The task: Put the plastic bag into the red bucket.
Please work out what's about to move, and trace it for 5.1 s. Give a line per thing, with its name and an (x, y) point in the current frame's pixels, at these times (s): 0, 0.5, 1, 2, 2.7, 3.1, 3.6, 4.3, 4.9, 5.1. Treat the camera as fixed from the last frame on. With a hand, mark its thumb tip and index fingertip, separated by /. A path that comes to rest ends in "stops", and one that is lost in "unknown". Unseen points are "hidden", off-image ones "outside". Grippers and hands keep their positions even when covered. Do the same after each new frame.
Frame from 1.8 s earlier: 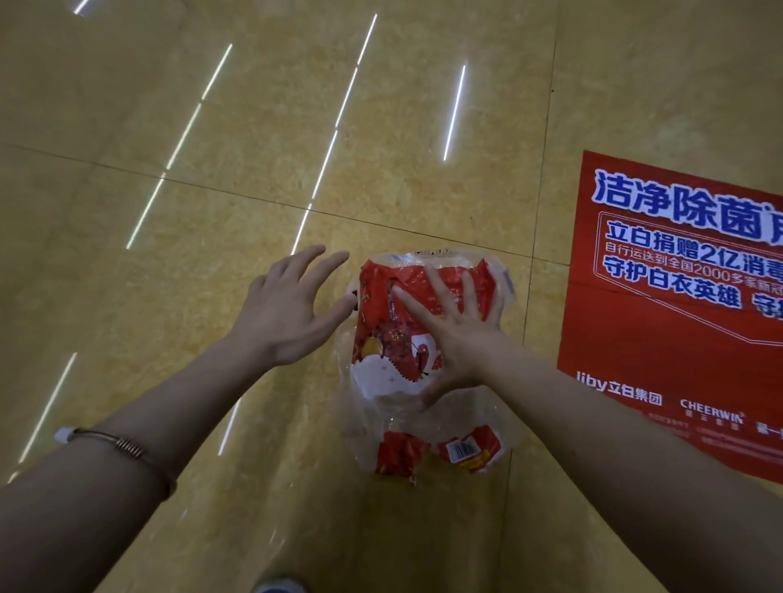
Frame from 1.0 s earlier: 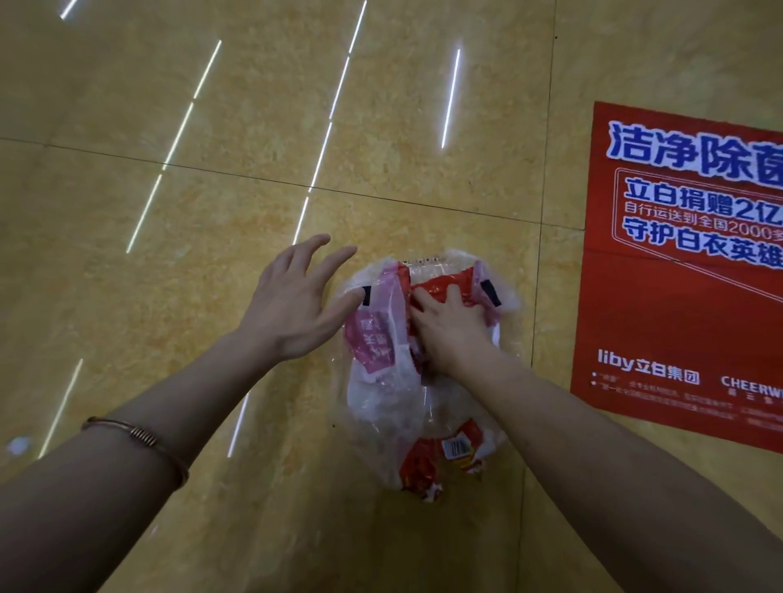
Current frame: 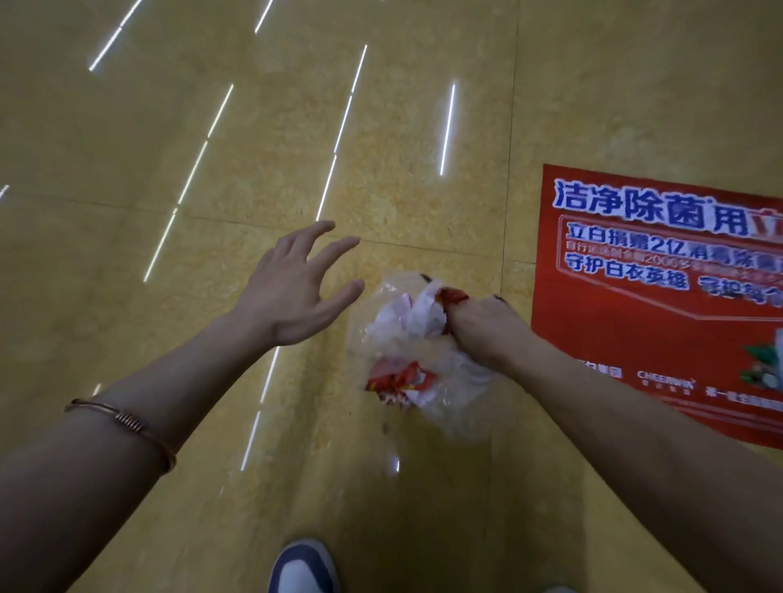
clear plastic bag with red print: (426, 352) hidden hidden hidden hidden hidden hidden hidden outside outside

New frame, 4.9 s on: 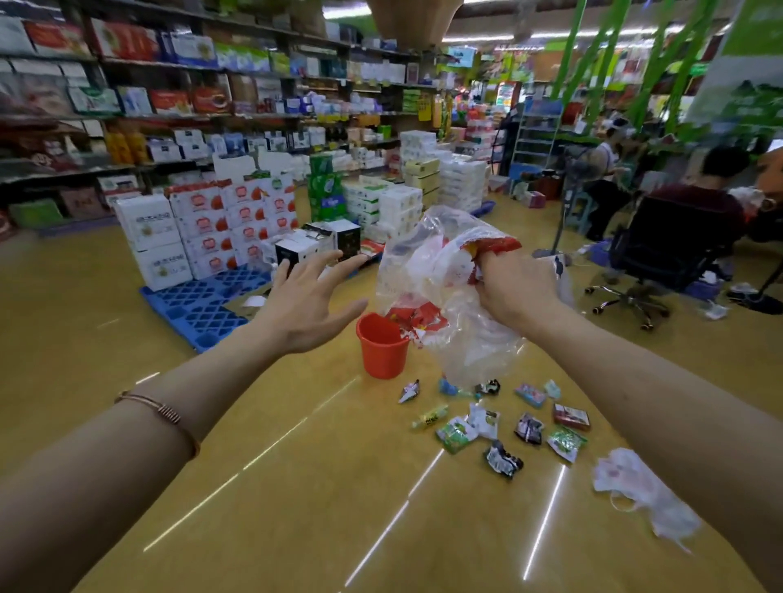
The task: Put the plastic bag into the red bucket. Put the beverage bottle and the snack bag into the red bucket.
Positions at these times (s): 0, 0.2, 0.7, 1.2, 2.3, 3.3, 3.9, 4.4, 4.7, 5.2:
clear plastic bag with red print: (447, 291) (430, 269) (386, 219) (384, 208) (390, 261) (382, 341) (381, 348) stops
left hand: (367, 297)/(365, 253) (363, 264)/(364, 231) (346, 202)/(348, 186) (353, 192)/(353, 181) (369, 242)/(372, 240) (370, 312)/(374, 306) (374, 306)/(379, 301) (398, 253)/(407, 249) (409, 220)/(422, 215) (422, 223)/(443, 220)
right hand: (491, 272)/(485, 262) (468, 255)/(463, 248) (410, 211)/(408, 210) (404, 204)/(401, 203) (403, 260)/(405, 262) (391, 342)/(391, 343) (383, 323)/(390, 324) (408, 261)/(423, 259) (424, 228)/(443, 224) (442, 234)/(468, 231)

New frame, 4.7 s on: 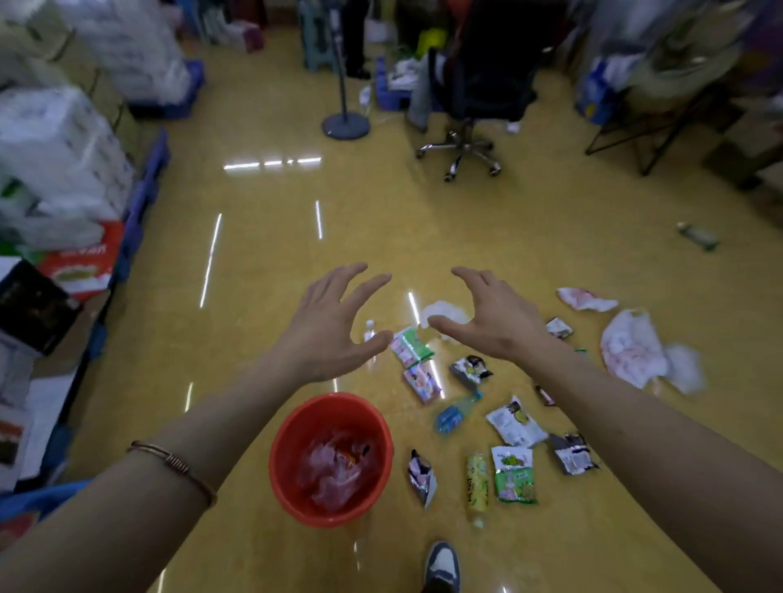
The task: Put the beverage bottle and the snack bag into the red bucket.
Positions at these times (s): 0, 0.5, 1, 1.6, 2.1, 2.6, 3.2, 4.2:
yellow beverage bottle: (477, 485) (477, 485) (477, 485) (477, 485) (477, 485) (477, 485) (482, 485) (610, 322)
green and white snack bag: (514, 474) (514, 474) (514, 474) (514, 474) (514, 474) (514, 474) (516, 469) (683, 275)
left hand: (391, 332)/(388, 271) (616, 403)/(615, 315) (673, 418)/(642, 352) (539, 443)/(528, 399) (500, 459)/(494, 428) (490, 480)/(478, 445) (496, 484)/(488, 444) (636, 319)/(595, 244)
right hand: (429, 315)/(452, 261) (680, 384)/(725, 316) (736, 402)/(750, 348) (577, 429)/(583, 392) (517, 457)/(523, 430) (497, 473)/(513, 445) (511, 475)/(516, 461) (672, 292)/(669, 261)

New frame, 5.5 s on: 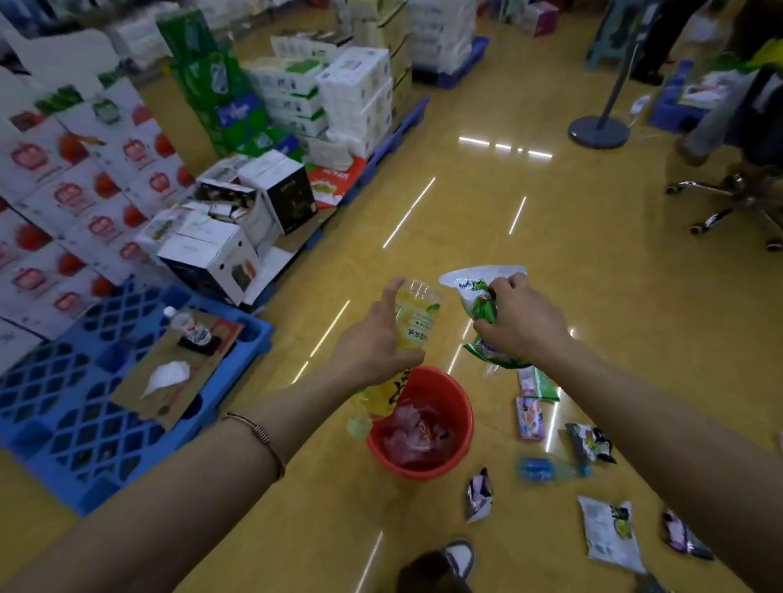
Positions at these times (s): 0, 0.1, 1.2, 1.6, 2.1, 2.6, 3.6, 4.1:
yellow beverage bottle: (398, 352) (400, 349) (399, 409) (405, 417) stops
green and white snack bag: (487, 308) (488, 310) (435, 405) (435, 423) stops
left hand: (423, 354)/(405, 277) (424, 352)/(405, 280) (415, 409)/(406, 370) (416, 414)/(413, 388) (424, 404)/(422, 389) (484, 375)/(487, 343) outside outside
right hand: (478, 315)/(493, 289) (482, 317)/(496, 292) (426, 409)/(436, 390) (423, 425)/(437, 409) (426, 415)/(439, 399) (488, 375)/(514, 355) outside outside

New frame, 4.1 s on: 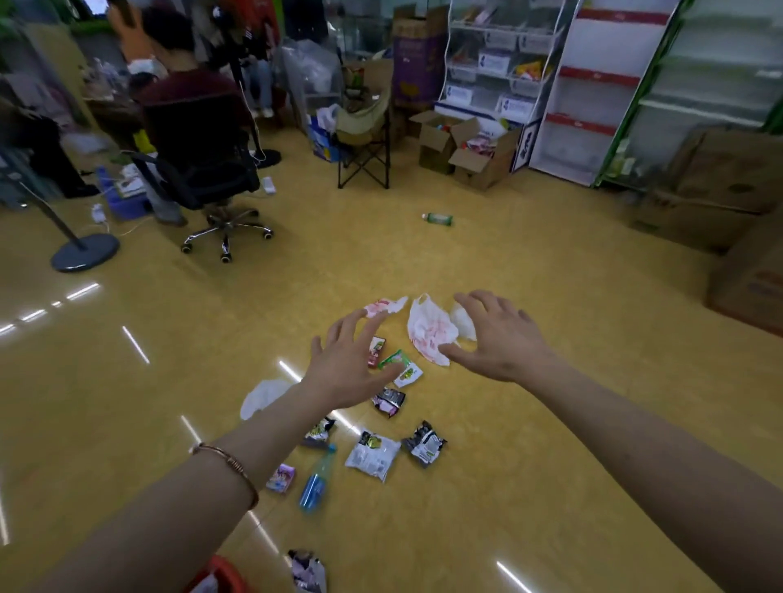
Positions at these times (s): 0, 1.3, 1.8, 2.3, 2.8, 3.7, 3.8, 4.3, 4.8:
white snack bag: (373, 455) (373, 455) (373, 455) (373, 455) (373, 455) (381, 432) (382, 414) (362, 324) (313, 286)
black snack bag: (425, 444) (425, 444) (425, 444) (425, 444) (425, 444) (417, 415) (413, 395) (396, 294) (359, 234)
left hand: (404, 360)/(386, 307) (362, 340)/(347, 312) (376, 376)/(355, 354) (387, 433)/(370, 406) (391, 457)/(370, 427) (384, 428)/(372, 411) (384, 410)/(371, 394) (369, 318)/(348, 302) (323, 281)/(290, 257)
right hand: (439, 343)/(457, 288) (404, 329)/(404, 301) (408, 361)/(398, 337) (405, 420)/(400, 397) (406, 450)/(400, 423) (415, 407)/(411, 401) (409, 389)/(408, 383) (382, 290)/(378, 284) (331, 228)/(326, 219)

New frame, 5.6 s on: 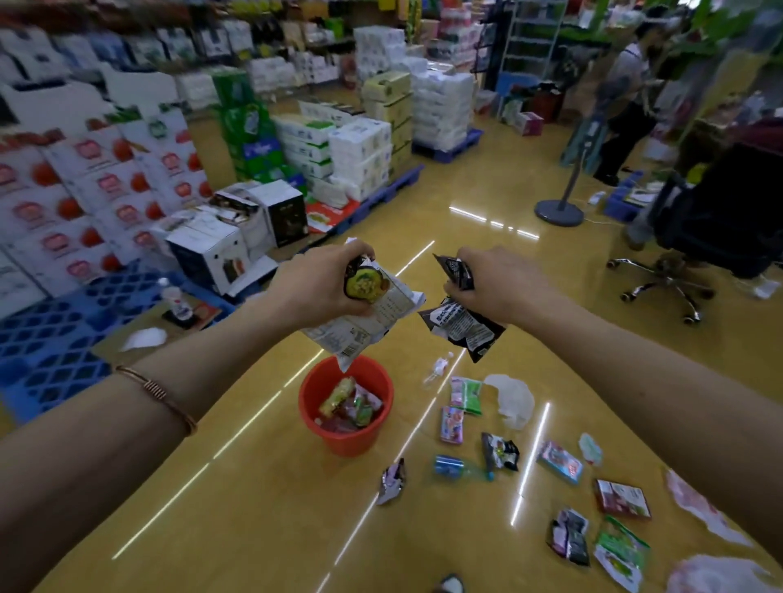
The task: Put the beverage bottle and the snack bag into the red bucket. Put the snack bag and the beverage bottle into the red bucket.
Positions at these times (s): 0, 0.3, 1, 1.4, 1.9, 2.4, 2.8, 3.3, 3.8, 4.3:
white snack bag: (363, 309) (309, 290) (315, 246) (324, 270) (338, 336) (344, 383) (340, 408) (337, 384) stops
black snack bag: (462, 314) (387, 282) (373, 239) (372, 274) (367, 347) (352, 399) (344, 417) (351, 420) (351, 420) hidden
left hand: (375, 310)/(372, 252) (323, 290)/(313, 245) (319, 249)/(320, 226) (330, 275)/(337, 261) (342, 341)/(348, 328) (343, 389)/(354, 374) (336, 407)/(348, 398) (360, 367)/(369, 357) (419, 311)/(442, 302) (489, 281)/(531, 259)
right hand: (445, 278)/(461, 265) (359, 278)/(391, 258) (362, 246)/(374, 234) (365, 276)/(387, 267) (361, 348)/(377, 345) (351, 405)/(360, 398) (352, 417)/(357, 412) (365, 374)/(381, 363) (433, 323)/(463, 314) (518, 308)/(581, 300)

